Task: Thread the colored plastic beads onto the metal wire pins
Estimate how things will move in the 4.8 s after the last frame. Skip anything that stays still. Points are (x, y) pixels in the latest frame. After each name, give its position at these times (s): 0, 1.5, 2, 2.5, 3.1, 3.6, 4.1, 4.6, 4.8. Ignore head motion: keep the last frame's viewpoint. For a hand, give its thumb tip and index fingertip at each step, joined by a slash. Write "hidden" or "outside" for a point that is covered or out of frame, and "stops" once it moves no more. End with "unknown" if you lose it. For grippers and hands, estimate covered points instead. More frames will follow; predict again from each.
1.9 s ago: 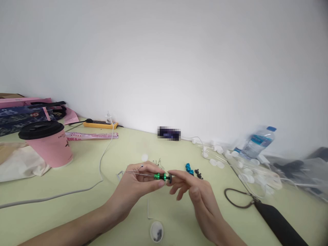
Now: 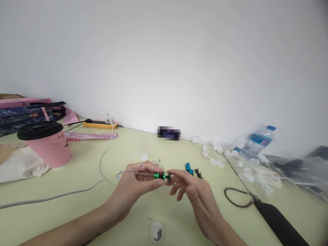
left hand: (165, 182)/(164, 174) (164, 181)/(164, 174) (165, 180)/(164, 174) (165, 182)/(164, 175) (167, 187)/(167, 180) (168, 189)/(169, 180) (167, 187)/(167, 179) stops
right hand: (188, 183)/(169, 173) (186, 183)/(168, 171) (187, 187)/(169, 169) (188, 186)/(170, 170) (172, 187)/(167, 181) (176, 185)/(169, 185) (174, 184)/(169, 187) (177, 185)/(168, 174) (176, 187)/(166, 176)

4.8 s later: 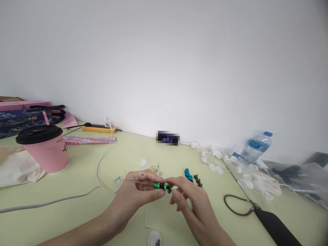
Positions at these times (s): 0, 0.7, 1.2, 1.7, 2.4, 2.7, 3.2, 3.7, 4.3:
right hand: (175, 194)/(165, 183) (178, 192)/(166, 183) (182, 194)/(167, 183) (182, 195)/(167, 182) stops

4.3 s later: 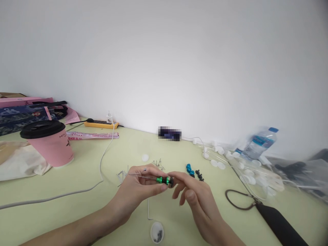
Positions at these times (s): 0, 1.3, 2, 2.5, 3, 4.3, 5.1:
metal pin with green and black beads: (161, 180) (161, 179) (161, 179) (162, 179) (162, 180) (161, 177) (163, 172)
left hand: (168, 187)/(168, 179) (168, 185)/(167, 179) (167, 184)/(168, 178) (168, 185)/(168, 179) (167, 184)/(167, 179) (168, 183)/(167, 176) (170, 178)/(170, 170)
right hand: (187, 190)/(169, 177) (186, 188)/(169, 176) (186, 188)/(168, 179) (186, 187)/(169, 177) (187, 187)/(169, 177) (182, 190)/(170, 174) (183, 183)/(172, 169)

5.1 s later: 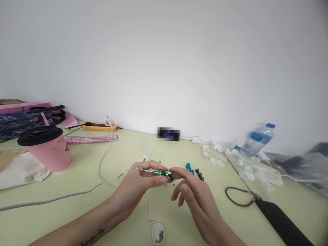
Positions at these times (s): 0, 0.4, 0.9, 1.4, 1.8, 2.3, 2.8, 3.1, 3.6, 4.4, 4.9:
metal pin with green and black beads: (161, 173) (159, 178) (157, 181) (158, 180) (158, 180) (158, 181) (157, 179) (157, 180) (157, 181) (158, 182) (159, 183)
left hand: (168, 178)/(168, 171) (164, 186)/(164, 176) (165, 189)/(165, 179) (165, 187)/(165, 178) (165, 187)/(165, 179) (165, 188)/(165, 180) (164, 187)/(164, 178) (164, 188)/(164, 179) (164, 188)/(165, 180) (165, 190)/(166, 181) (166, 191)/(166, 182)
right hand: (181, 184)/(170, 170) (183, 191)/(169, 174) (185, 191)/(168, 177) (187, 189)/(168, 175) (187, 189)/(169, 175) (189, 190)/(169, 176) (188, 190)/(168, 175) stops

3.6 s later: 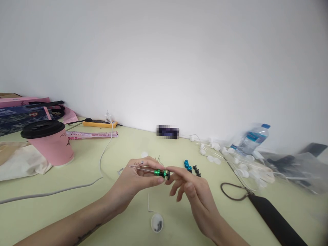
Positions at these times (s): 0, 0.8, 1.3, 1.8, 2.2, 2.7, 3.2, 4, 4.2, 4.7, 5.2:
metal pin with green and black beads: (158, 173) (159, 174) (160, 175) (160, 175) (160, 175) (160, 175) (160, 175) (160, 172) (158, 169) (156, 164) (155, 160)
left hand: (165, 179)/(165, 172) (166, 181)/(166, 173) (166, 182)/(166, 174) (166, 181)/(166, 174) (166, 181)/(166, 174) (165, 182)/(166, 174) (166, 182)/(167, 174) (165, 177)/(165, 171) (164, 173)/(163, 167) (163, 169)/(163, 165) (161, 164)/(161, 161)
right hand: (187, 180)/(167, 169) (186, 180)/(167, 170) (186, 179)/(167, 170) (187, 180)/(166, 170) (186, 180)/(166, 170) (186, 181)/(166, 170) (186, 180)/(166, 171) (187, 180)/(168, 169) (189, 176)/(171, 166) (166, 175)/(161, 164) (165, 178)/(159, 160)

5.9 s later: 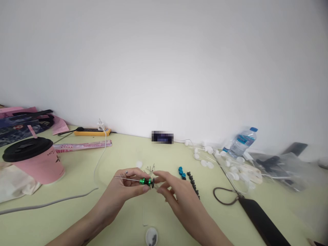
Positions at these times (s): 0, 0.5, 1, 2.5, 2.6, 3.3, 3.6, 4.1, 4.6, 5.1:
right hand: (161, 188)/(153, 175) (160, 190)/(152, 181) (160, 189)/(150, 182) (164, 185)/(153, 181) (164, 185)/(153, 181) (158, 191)/(149, 179) (155, 190)/(149, 187) (156, 189)/(150, 186) (155, 190)/(149, 183) (163, 193)/(153, 180)

